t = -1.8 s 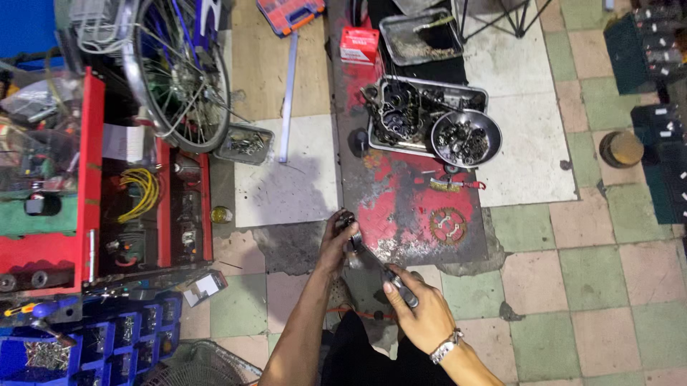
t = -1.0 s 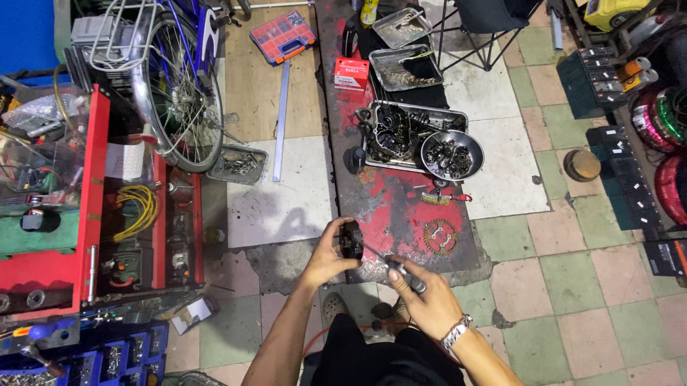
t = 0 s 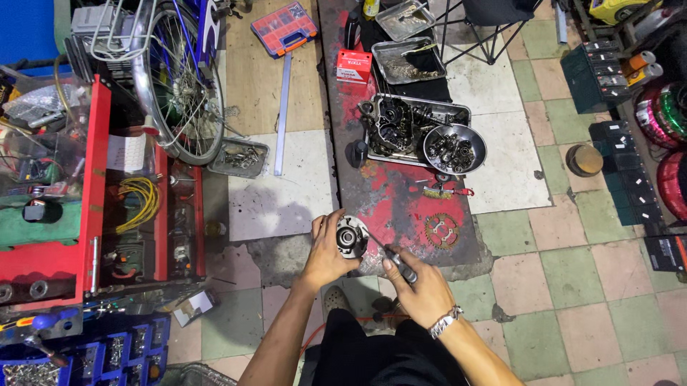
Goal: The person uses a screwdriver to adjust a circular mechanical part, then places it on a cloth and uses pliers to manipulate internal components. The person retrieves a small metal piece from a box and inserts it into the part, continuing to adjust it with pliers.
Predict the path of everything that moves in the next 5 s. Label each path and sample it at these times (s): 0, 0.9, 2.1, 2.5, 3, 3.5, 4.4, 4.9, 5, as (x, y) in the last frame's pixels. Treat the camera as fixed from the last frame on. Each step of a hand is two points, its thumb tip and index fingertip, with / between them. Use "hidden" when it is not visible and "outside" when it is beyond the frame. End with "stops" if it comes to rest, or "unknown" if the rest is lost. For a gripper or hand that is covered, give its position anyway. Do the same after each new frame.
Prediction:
round metal clutch assembly: (350, 237) (352, 240) (349, 244) (352, 244) (352, 245) (355, 246) (337, 244) (334, 239) (334, 237)
air blow gun with orange hose: (401, 268) (390, 265) (407, 275) (401, 268) (393, 261) (392, 264) (398, 280) (389, 285) (389, 282)
left hand: (355, 261)/(342, 211) (361, 262)/(341, 211) (357, 262)/(341, 220) (361, 263)/(342, 221) (363, 264)/(343, 222) (365, 269)/(344, 221) (330, 240)/(332, 229) (315, 229)/(328, 222) (313, 229)/(327, 220)
right hand: (384, 261)/(393, 247) (372, 264)/(375, 249) (383, 271)/(395, 256) (380, 261)/(394, 248) (375, 257)/(383, 246) (376, 263)/(384, 258) (377, 274)/(380, 258) (369, 281)/(375, 265) (371, 278)/(379, 260)

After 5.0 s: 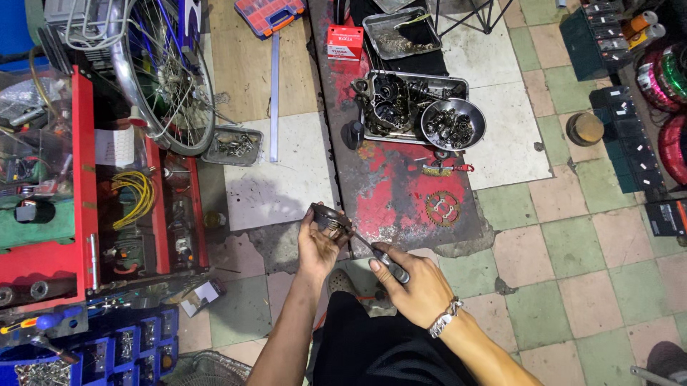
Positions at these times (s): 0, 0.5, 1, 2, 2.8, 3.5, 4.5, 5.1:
round metal clutch assembly: (331, 221) (327, 218) (331, 219) (330, 223) (332, 220) (331, 218) (337, 224) (350, 215)
air blow gun with orange hose: (392, 267) (380, 261) (395, 258) (393, 229) (396, 224) (380, 222) (425, 202) (389, 177)
left hand: (309, 213)/(323, 204) (302, 210)/(325, 205) (305, 209)/(331, 195) (302, 202)/(339, 191) (305, 203)/(339, 191) (305, 201)/(340, 189) (337, 211)/(338, 206) (364, 227)/(339, 196)
right hand: (373, 264)/(380, 244) (366, 263)/(371, 244) (378, 264)/(378, 242) (377, 238)/(383, 223) (376, 241)/(382, 225) (367, 250)/(373, 238) (446, 183)/(429, 182) (377, 203)/(374, 202)

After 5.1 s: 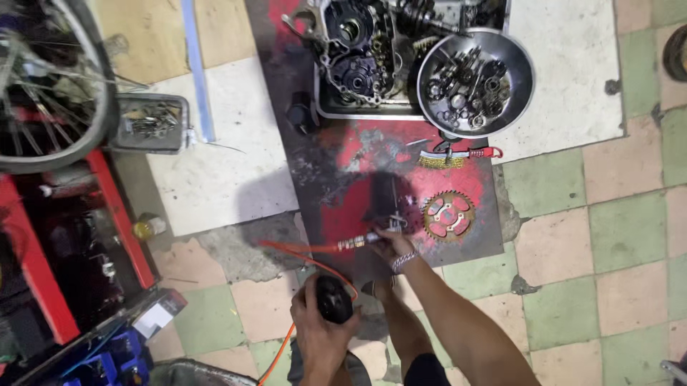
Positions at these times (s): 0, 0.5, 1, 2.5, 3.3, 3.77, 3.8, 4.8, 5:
round metal clutch assembly: (333, 299) (336, 291) (386, 314) (664, 224) outside outside outside outside outside
air blow gun with orange hose: (386, 231) (355, 190) stops
left hand: (357, 312)/(314, 272) (363, 304)/(313, 262) (424, 334)/(359, 279) (648, 221)/outside outside outside outside outside outside
right hand: (381, 227)/(378, 225) (383, 220)/(381, 222) outside (649, 199)/(623, 188) outside outside outside outside outside

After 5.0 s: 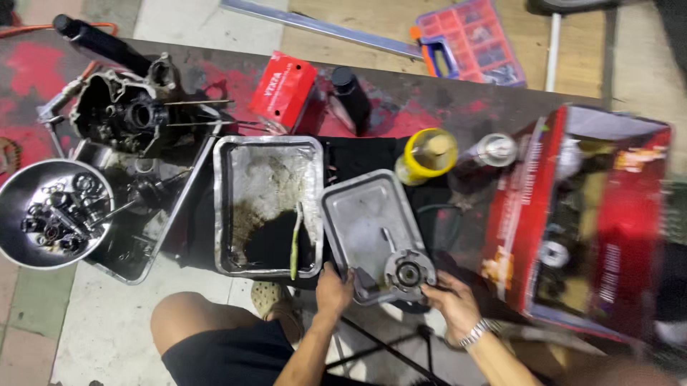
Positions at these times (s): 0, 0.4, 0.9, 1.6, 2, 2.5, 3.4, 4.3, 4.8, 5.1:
round metal clutch assembly: (410, 274) (418, 261) (431, 261) (418, 252) (424, 260) (446, 257) (483, 261) (398, 253) stops
shallow steel tray with toothbrush: (372, 235) (377, 229) (336, 225) (284, 234) (275, 226) stops
black cloth: (365, 158) (365, 158) (365, 158) (365, 158) (380, 232) (384, 231) (394, 233) (390, 213) (345, 205) (345, 205)
red cardboard parts box: (574, 225) (574, 225) (574, 225) (574, 225) (574, 225) (574, 225) (574, 225) (574, 225) (574, 225) (537, 214)
left hand: (353, 269)/(334, 270) (352, 241)/(348, 243) (320, 248)/(316, 249) (303, 255)/(281, 257) (379, 208)/(376, 200) (372, 236)/(369, 214) (375, 235)/(372, 219) (379, 263)/(372, 233) (417, 256)/(415, 242) (476, 233)/(478, 222)
right hand: (425, 286)/(424, 273) (432, 267)/(430, 256) (442, 269)/(441, 261) (426, 261)/(427, 254) (433, 267)/(433, 259) (454, 268)/(451, 256) (488, 272)/(489, 259) (403, 261)/(407, 246) (462, 271)/(461, 255) (552, 233)/(559, 224)

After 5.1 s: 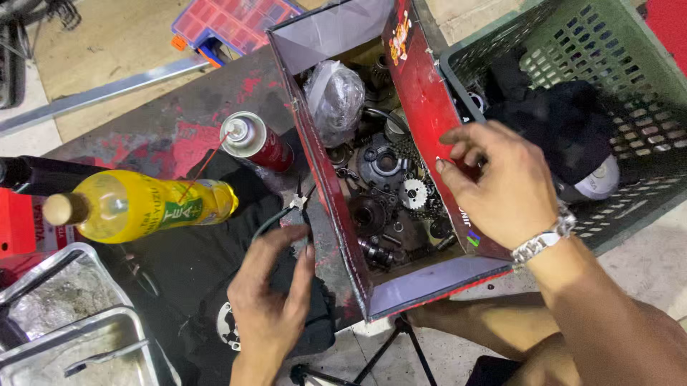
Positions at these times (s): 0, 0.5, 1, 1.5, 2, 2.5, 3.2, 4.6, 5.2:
red cardboard parts box: (381, 161) (386, 167) (386, 169) (379, 182) (373, 178) (361, 177) (360, 179) (359, 178) (349, 179)
large round steel gear: (366, 214) (370, 225) (374, 232) (378, 241) (383, 250) (391, 251) stops
left hand: (306, 250)/(297, 233) (385, 215)/(384, 213) (358, 183)/(360, 183) (371, 218)/(367, 206) (396, 272)/(383, 247) (366, 201)/(365, 198) (394, 204)/(417, 198) (386, 220)/(378, 207) (378, 222)/(378, 209)
right hand: (444, 167)/(448, 145) (424, 162)/(426, 151) (440, 150)/(435, 141) (447, 180)/(472, 138) (466, 175)/(463, 159) (451, 176)/(450, 159) (452, 177)/(448, 162) (451, 182)/(448, 164) (444, 182)/(443, 156)

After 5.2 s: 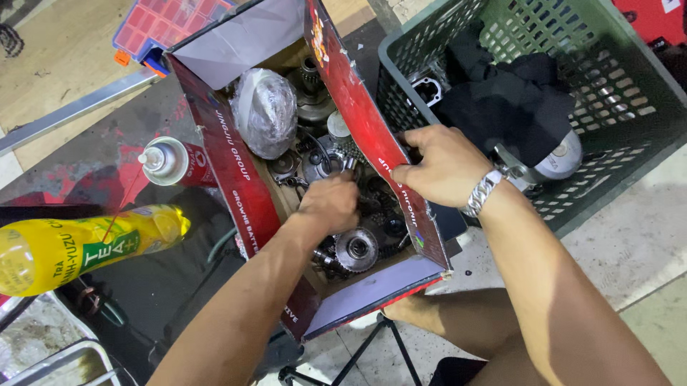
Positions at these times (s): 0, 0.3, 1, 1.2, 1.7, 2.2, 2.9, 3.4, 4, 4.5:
red cardboard parts box: (313, 174) (313, 176) (314, 175) (313, 172) (325, 165) (319, 167) (316, 172) (315, 155) (362, 118) (362, 118)
small dark metal piece: hidden hidden hidden hidden hidden hidden hidden hidden (252, 352) (242, 376)
left hand: (348, 214)/(349, 200) (356, 193)/(360, 190) (354, 196)/(368, 176) (350, 183)/(352, 184) (365, 193)/(371, 173) (363, 191)/(375, 185) (373, 193)/(369, 197) (368, 181)/(369, 179) (235, 364)/(243, 339) (217, 385)/(232, 366)
right hand: (396, 174)/(396, 144) (393, 178)/(392, 147) (394, 178)/(402, 147) (377, 150)/(396, 107) (409, 179)/(404, 144) (408, 181)/(398, 153) (402, 189)/(393, 156) (394, 183)/(397, 148) (263, 362)/(249, 333) (251, 376)/(251, 362)

